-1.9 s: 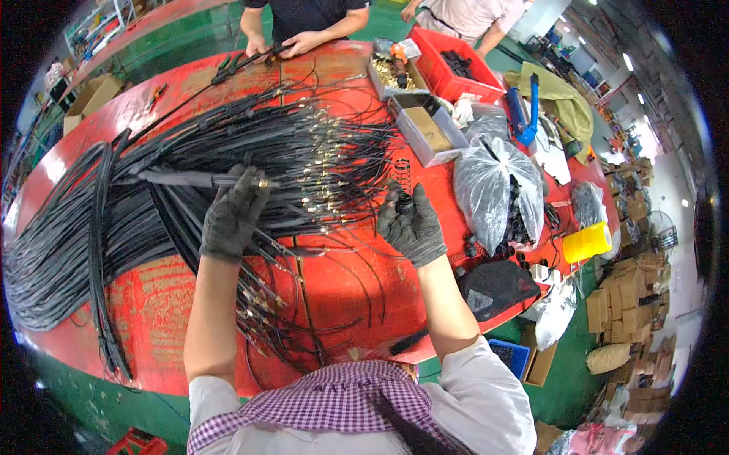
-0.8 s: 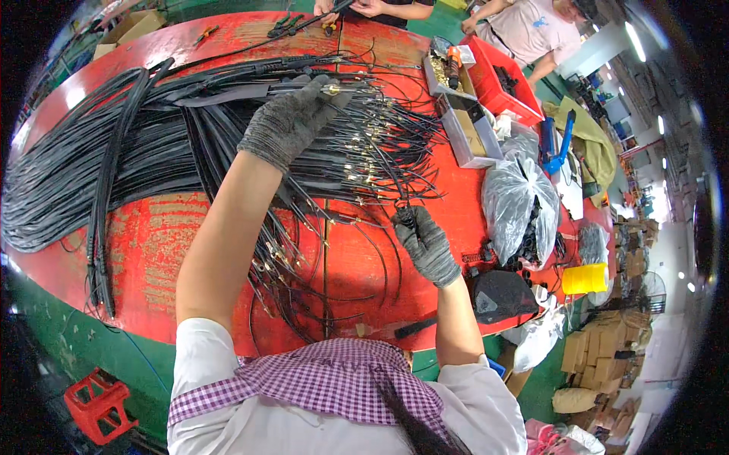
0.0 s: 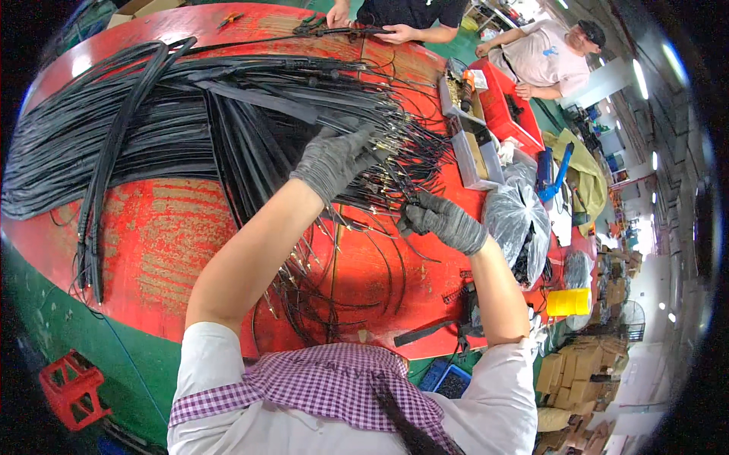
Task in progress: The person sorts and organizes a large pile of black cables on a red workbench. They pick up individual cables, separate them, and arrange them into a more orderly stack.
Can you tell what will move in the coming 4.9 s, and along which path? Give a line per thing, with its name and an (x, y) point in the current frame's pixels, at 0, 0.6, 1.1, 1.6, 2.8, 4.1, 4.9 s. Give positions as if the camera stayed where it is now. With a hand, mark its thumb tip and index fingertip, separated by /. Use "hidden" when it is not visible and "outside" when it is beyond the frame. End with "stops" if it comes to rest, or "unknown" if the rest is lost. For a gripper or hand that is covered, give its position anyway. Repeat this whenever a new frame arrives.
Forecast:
black sleeved cable with metal terminals: (285, 107) (279, 113) (283, 117) (276, 117) (279, 120) (281, 128) (282, 133)
coil spring with black cap: (408, 197) (396, 178) (395, 174) (380, 166) (379, 167) (328, 180) (319, 186)
left hand: (367, 148)/(377, 133) (354, 149)/(361, 138) (344, 143)/(359, 134) (327, 139)/(346, 129) (348, 147)/(348, 140) (301, 167)/(316, 161) (306, 169)/(311, 160)
right hand: (410, 212)/(402, 210) (401, 192)/(398, 187) (396, 188)/(405, 170) (382, 186)/(395, 170) (393, 194)/(386, 182) (391, 256)/(403, 245) (375, 272)/(383, 260)

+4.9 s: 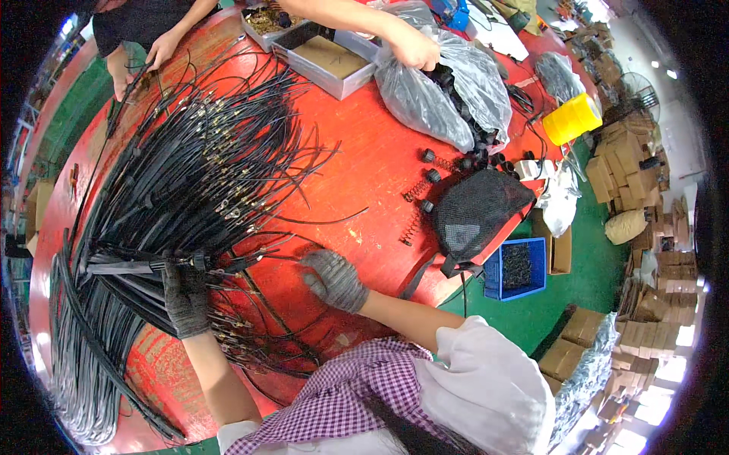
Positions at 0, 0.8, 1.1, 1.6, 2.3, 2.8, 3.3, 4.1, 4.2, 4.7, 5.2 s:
black sleeved cable with metal terminals: (131, 268) (141, 269) (142, 271) (140, 270) (141, 266) (145, 265) (133, 260) (137, 251) (135, 246) (124, 260) (123, 257)
coil spring with black cap: (195, 262) (213, 268) (218, 269) (221, 267) (223, 263) (226, 261) (212, 241) (198, 239) (196, 239) (186, 238) (180, 230)
left hand: (170, 267)/(172, 250) (205, 265)/(198, 254) (193, 272)/(191, 260) (213, 266)/(201, 255) (200, 268)/(196, 253) (196, 266)/(193, 252) (180, 250)/(178, 238) (162, 236)/(161, 225) (164, 235)/(160, 227) (162, 240)/(157, 233) (155, 243)/(151, 225)
right hand: (308, 278)/(305, 261) (309, 276)/(306, 261) (311, 276)/(308, 263) (318, 258)/(315, 244) (290, 269)/(287, 259) (295, 282)/(293, 273) (236, 258)/(231, 229) (201, 235)/(196, 214) (198, 243)/(186, 221) (235, 228)/(229, 207) (327, 181)/(333, 168)

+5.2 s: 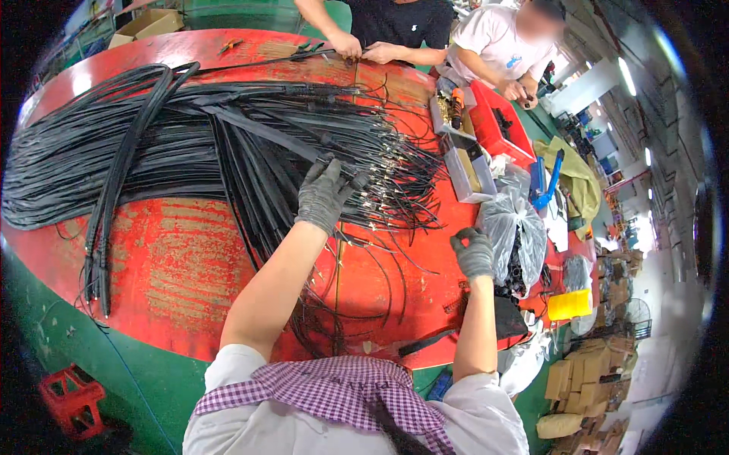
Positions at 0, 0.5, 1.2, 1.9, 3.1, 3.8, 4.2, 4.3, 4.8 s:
black sleeved cable with metal terminals: (287, 141) (291, 145) (258, 133) (254, 134) (242, 127) (242, 126) (243, 125) (238, 125) (243, 129)
coil spring with black cap: (357, 179) (344, 196) (329, 168) (321, 150) (287, 145) (290, 152) (296, 157) (292, 155) (285, 157)
left hand: (330, 165)/(336, 153) (335, 166)/(330, 160) (307, 165)/(309, 158) (306, 155)/(308, 150) (272, 146)/(285, 134) (270, 146)/(287, 128) (279, 161)/(287, 136) (275, 161)/(281, 136) (265, 159)/(278, 136)
right hand: (449, 236)/(455, 232) (345, 190)/(356, 157) (335, 175)/(341, 160) (323, 166)/(327, 152) (270, 127)/(274, 153) (296, 151)/(304, 163) (303, 171)/(305, 156) (306, 171)/(311, 157) (305, 174)/(308, 166)

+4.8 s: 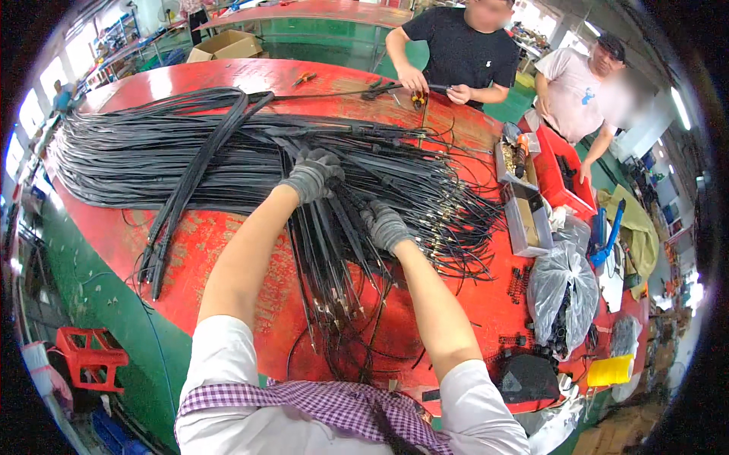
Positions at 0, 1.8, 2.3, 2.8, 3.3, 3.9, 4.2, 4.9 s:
black sleeved cable with metal terminals: (308, 165) (337, 197) (330, 184) (318, 174) (324, 175) (319, 173) (318, 170) (313, 164)
coil spring with black cap: (345, 196) hidden (341, 196) (327, 182) (331, 182) (325, 181) (325, 179) (328, 173)
left hand: (326, 195)/(340, 175) (359, 232)/(358, 226) (362, 207)/(377, 207) (347, 199)/(363, 197) (369, 202)/(379, 200) (382, 222)/(382, 215) (391, 204)/(392, 201) (394, 196)/(391, 191)
right hand: (362, 213)/(366, 207) (383, 236)/(378, 228) (384, 245)/(381, 239) (381, 239)/(378, 236) (392, 237)/(387, 243) (412, 237)/(412, 227) (432, 233)/(448, 218) (429, 216)/(430, 215)

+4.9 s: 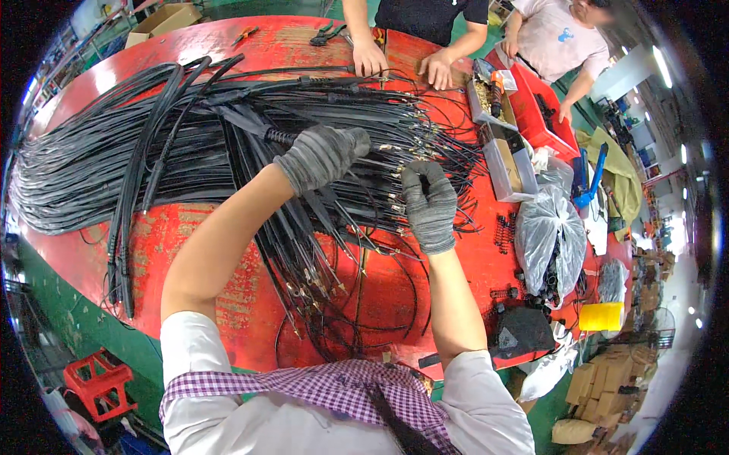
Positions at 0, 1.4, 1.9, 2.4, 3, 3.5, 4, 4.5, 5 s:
coil spring with black cap: (279, 136) (265, 147) stops
left hand: (362, 152)/(358, 146) (363, 156)/(356, 160) (364, 155)/(355, 162) (362, 155)/(355, 160) (361, 151)/(358, 155) (363, 152)/(360, 155) (362, 153)/(357, 154) (362, 153)/(361, 155) (364, 167)/(373, 162)
right hand: (407, 174)/(409, 173) (459, 167)/(403, 164) (445, 169)/(397, 166) (377, 181)/(382, 170) (373, 169)/(376, 163) (376, 174)/(379, 162) (378, 177)/(376, 156) (378, 187)/(385, 162) (378, 193)/(381, 172)

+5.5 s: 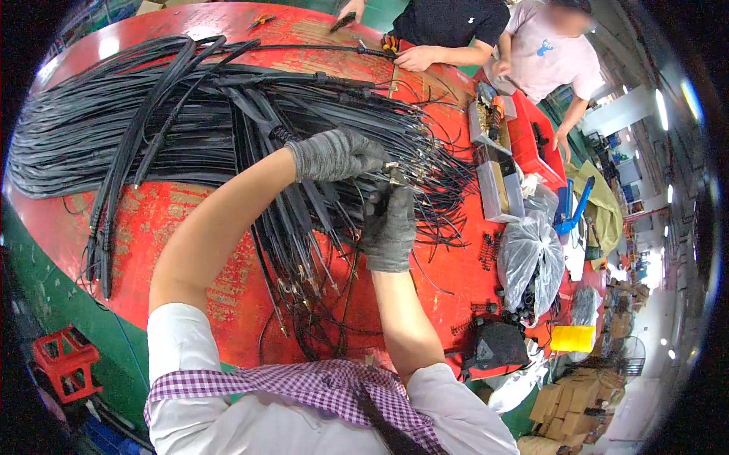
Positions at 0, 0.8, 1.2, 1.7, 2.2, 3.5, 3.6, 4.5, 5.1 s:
black sleeved cable with metal terminals: (269, 123) (268, 123) (266, 124) (271, 124) (251, 122) (295, 113) (300, 108) (303, 99) hidden
coil spring with black cap: (281, 135) (283, 138) (281, 138) (285, 137) hidden (325, 131) (320, 113) (327, 103) hidden
black sleeved cable with metal terminals: hidden hidden hidden hidden hidden hidden hidden (314, 190) (323, 163)
left hand: (377, 165)/(384, 163) (372, 163)/(388, 157) (368, 159)/(383, 153) (371, 162)/(395, 146) (302, 154)/(343, 147) (328, 124)/(333, 92) (301, 131)/(299, 110) (271, 258)/(273, 249) (335, 190)/(340, 182)
right hand: (402, 190)/(390, 178) (390, 172)/(372, 182) (383, 169)/(369, 179) (374, 174)/(361, 167) (335, 184)/(321, 179) (407, 138)/(406, 126) (412, 118)/(405, 112) (372, 167)/(374, 156) (384, 236)/(376, 220)

